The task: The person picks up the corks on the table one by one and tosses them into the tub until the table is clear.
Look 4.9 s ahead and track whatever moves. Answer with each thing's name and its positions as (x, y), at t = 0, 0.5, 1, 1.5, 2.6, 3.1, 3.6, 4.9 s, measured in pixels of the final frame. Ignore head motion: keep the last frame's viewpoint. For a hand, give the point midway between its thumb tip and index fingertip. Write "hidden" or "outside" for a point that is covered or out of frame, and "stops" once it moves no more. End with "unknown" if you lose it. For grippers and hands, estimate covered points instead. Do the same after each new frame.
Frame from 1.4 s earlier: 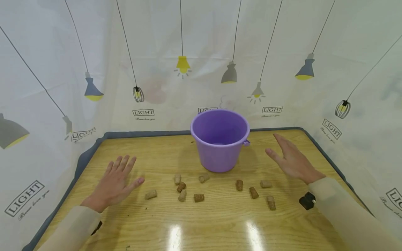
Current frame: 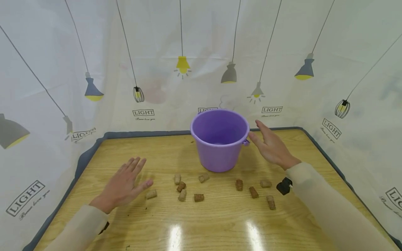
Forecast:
light tan cork: (151, 195) (151, 195) (151, 195) (151, 195) (151, 195) (151, 192) (152, 192) (155, 187)
left hand: (152, 168) (153, 170) (155, 172) (157, 174) (157, 186) (157, 188) (157, 190) (159, 186)
right hand: (251, 126) (245, 123) stops

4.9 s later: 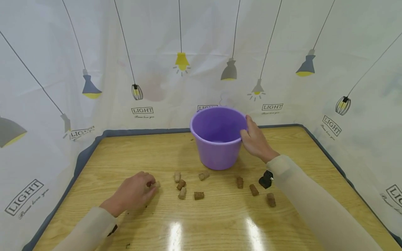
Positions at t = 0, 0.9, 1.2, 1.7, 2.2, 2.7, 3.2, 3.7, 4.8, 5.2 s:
light tan cork: (155, 185) (163, 173) (168, 166) (176, 155) (184, 144) (191, 134) (199, 127) (207, 126) hidden hidden
left hand: (159, 185) (167, 174) (171, 168) (179, 155) (186, 145) (193, 137) (201, 130) (207, 129) (213, 128) (211, 128)

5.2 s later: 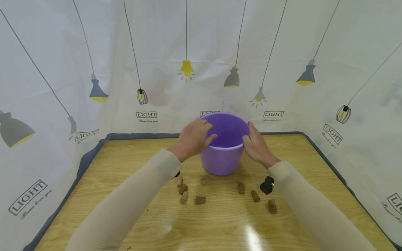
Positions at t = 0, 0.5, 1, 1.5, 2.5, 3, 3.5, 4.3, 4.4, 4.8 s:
left hand: (214, 132) (208, 132) (199, 133) (193, 138) (184, 149) (182, 157) (181, 165) (181, 174) (181, 175) (181, 179)

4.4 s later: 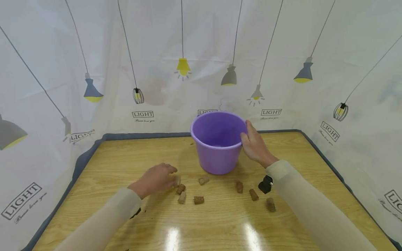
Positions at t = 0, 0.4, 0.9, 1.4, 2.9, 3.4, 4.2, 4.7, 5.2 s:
light tan cork: (177, 181) (177, 180) (177, 180) (178, 176) (188, 158) (190, 151) (197, 142) (203, 138) (208, 136)
left hand: (179, 175) (179, 179) (179, 181) (179, 176) (190, 158) (192, 152) (198, 143) (203, 140) (207, 139)

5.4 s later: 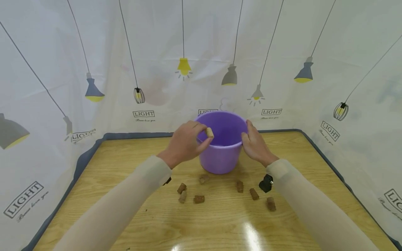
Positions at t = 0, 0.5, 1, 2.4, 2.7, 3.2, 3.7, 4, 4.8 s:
left hand: (210, 136) (213, 134) (216, 133) (215, 131) (213, 131) (207, 133) (202, 135) (199, 138) (193, 150)

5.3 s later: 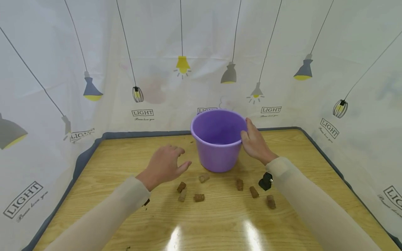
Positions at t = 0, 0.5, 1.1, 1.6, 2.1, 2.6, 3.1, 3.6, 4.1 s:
dark brown cork: (181, 187) (181, 187) (181, 187) (181, 187) (183, 185) (183, 184) (184, 179) (184, 171) (188, 159)
left hand: (188, 157) (186, 166) (184, 178) (182, 182) (182, 184) (181, 181) (183, 179) (186, 172) (191, 157)

